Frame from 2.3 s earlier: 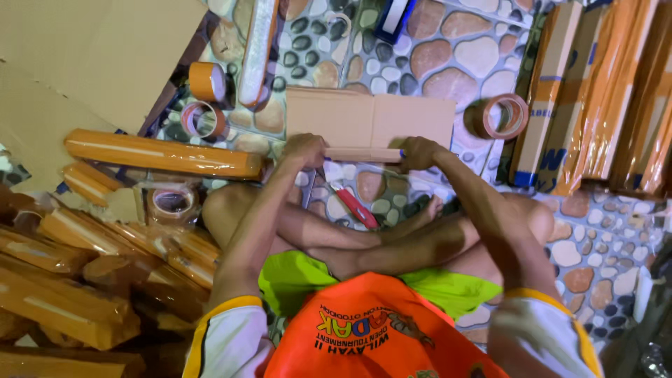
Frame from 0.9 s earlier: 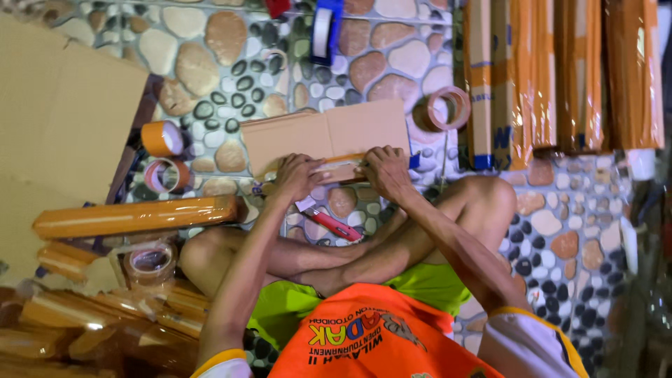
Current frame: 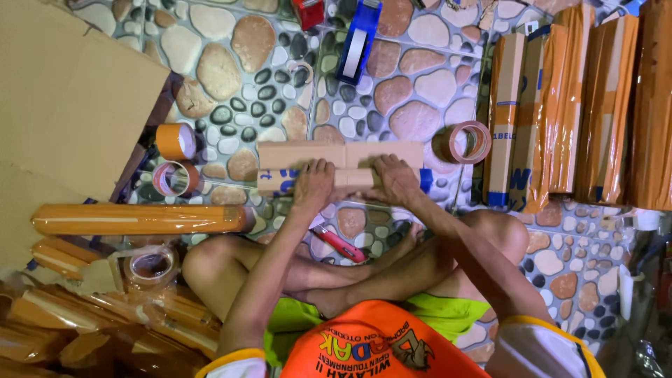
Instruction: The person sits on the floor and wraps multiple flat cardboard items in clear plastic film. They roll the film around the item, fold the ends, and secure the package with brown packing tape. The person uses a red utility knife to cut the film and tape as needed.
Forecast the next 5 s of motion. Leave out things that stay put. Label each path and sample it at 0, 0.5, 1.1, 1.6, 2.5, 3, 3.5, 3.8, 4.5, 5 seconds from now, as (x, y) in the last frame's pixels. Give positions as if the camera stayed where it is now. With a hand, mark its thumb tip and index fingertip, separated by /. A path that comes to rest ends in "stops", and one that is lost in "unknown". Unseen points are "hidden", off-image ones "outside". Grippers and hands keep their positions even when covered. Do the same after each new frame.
brown packing tape roll: (466, 143) (466, 143) (466, 143) (466, 143) (384, 205) (361, 199) stops
left hand: (339, 186)/(333, 171) (354, 198)/(338, 155) (354, 195)/(337, 165) (351, 201)/(350, 168) (365, 201)/(344, 160) (337, 199)/(343, 158) (336, 192)/(341, 159) (332, 191)/(340, 160) (348, 196)/(343, 157) (349, 191)/(345, 153)
right hand: (360, 200)/(367, 169) (356, 162)/(372, 160) (351, 199)/(367, 164) (362, 188)/(367, 171) (386, 185)/(388, 195) (369, 223)/(369, 214) (365, 225)/(365, 214) (364, 207)/(363, 199) (359, 219)/(359, 199) (361, 206)/(367, 204)

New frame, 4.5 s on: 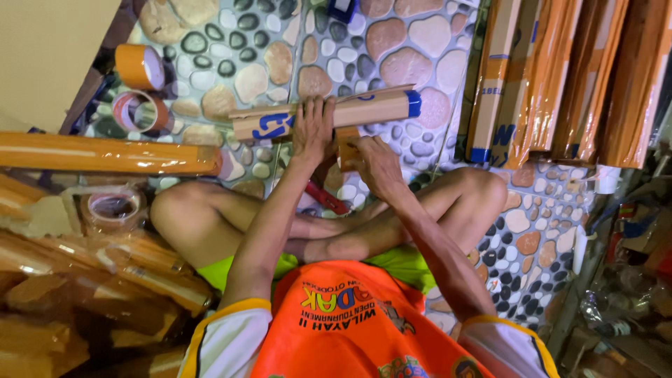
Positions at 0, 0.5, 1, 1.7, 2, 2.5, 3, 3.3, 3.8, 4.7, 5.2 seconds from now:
cardboard sheet package with blue print: (327, 113) (327, 111) (326, 109) (324, 111) (325, 111) (323, 111) (325, 123) (325, 120) (322, 103) (361, 107) (297, 113)
brown packing tape roll: (349, 149) (350, 149) (350, 149) (343, 147) (344, 148) (347, 146) (355, 155) (351, 153) (340, 113) (354, 155) (352, 159)
left hand: (336, 145)/(334, 100) (337, 140)/(336, 95) (339, 134)/(336, 95) (334, 120)/(335, 96) (333, 111)/(337, 93) (333, 137)/(333, 102) (338, 116)/(341, 105) (335, 109)/(334, 103) (331, 130)/(326, 82) (367, 131)/(357, 108) (325, 118)/(317, 109)
right hand: (347, 167)/(349, 145) (351, 152)/(357, 150) (362, 151)/(350, 151) (341, 164)/(353, 131) (349, 160)/(354, 156) (361, 142)/(363, 141) (334, 103)/(332, 88) (336, 110)/(341, 100) (336, 126)/(340, 118) (351, 147)/(355, 151) (343, 177)/(353, 173)

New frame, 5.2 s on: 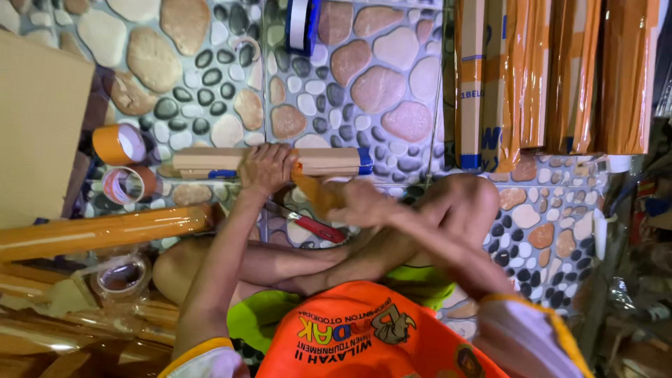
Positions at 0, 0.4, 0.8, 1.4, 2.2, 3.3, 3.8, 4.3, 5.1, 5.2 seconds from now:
cardboard sheet package with blue print: (273, 163) (271, 167) (276, 161) (230, 168) (218, 144) (182, 149) (218, 151) (325, 162) (218, 135) (219, 141)
brown packing tape roll: (334, 200) (378, 163) (391, 172) (365, 191) (339, 181) (313, 169) (333, 176) (445, 152) (346, 184) (339, 185)
left hand: (301, 162)/(293, 154) (301, 156)/(295, 144) (364, 191)/(365, 148) (138, 146)/(153, 126) (302, 168)/(308, 147) (83, 126)/(69, 113) (264, 177)/(262, 154) (342, 182)/(329, 133) (89, 111)/(124, 99) (117, 102)/(99, 100)
right hand: (326, 221)/(338, 212) (361, 168)/(392, 158) (381, 164)/(388, 166) (360, 209)/(364, 194) (321, 181)/(336, 172) (290, 183)/(314, 179) (309, 180)/(341, 176) (430, 165)/(433, 141) (314, 180)/(353, 186) (309, 180)/(351, 182)

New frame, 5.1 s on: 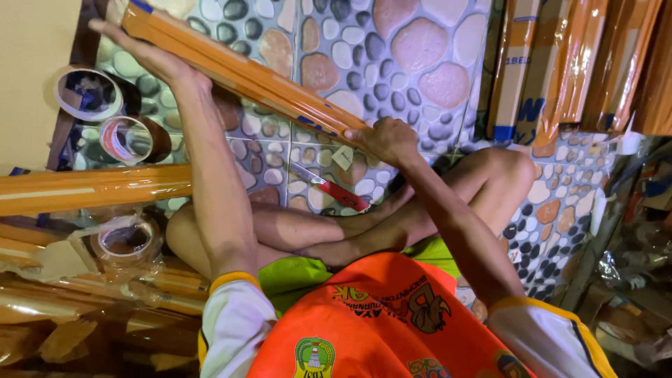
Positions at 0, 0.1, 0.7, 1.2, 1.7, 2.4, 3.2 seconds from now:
cardboard sheet package with blue print: (244, 76) (239, 85) (374, 103) (220, 53) (228, 38) (394, 121) (385, 122)
brown packing tape roll: (376, 144) (368, 145) (482, 169) (375, 115) (349, 126) (281, 122) (232, 138)
red utility knife: (337, 192) (337, 192) (337, 192) (337, 192) (337, 192) (337, 192) (336, 178)
left hand: (89, 24)/(126, 16) (119, 18)/(87, 16) (433, 149)/(419, 56) (54, 13)/outside (294, 81)/(287, 75) (318, 136)/(304, 121) (298, 129)/(263, 125)
right hand: (344, 138)/(380, 147) (337, 137)/(377, 143) (502, 171)/(491, 126) (352, 129)/(367, 104) (331, 129)/(348, 138) (360, 151)/(353, 104) (337, 197)/(336, 183)

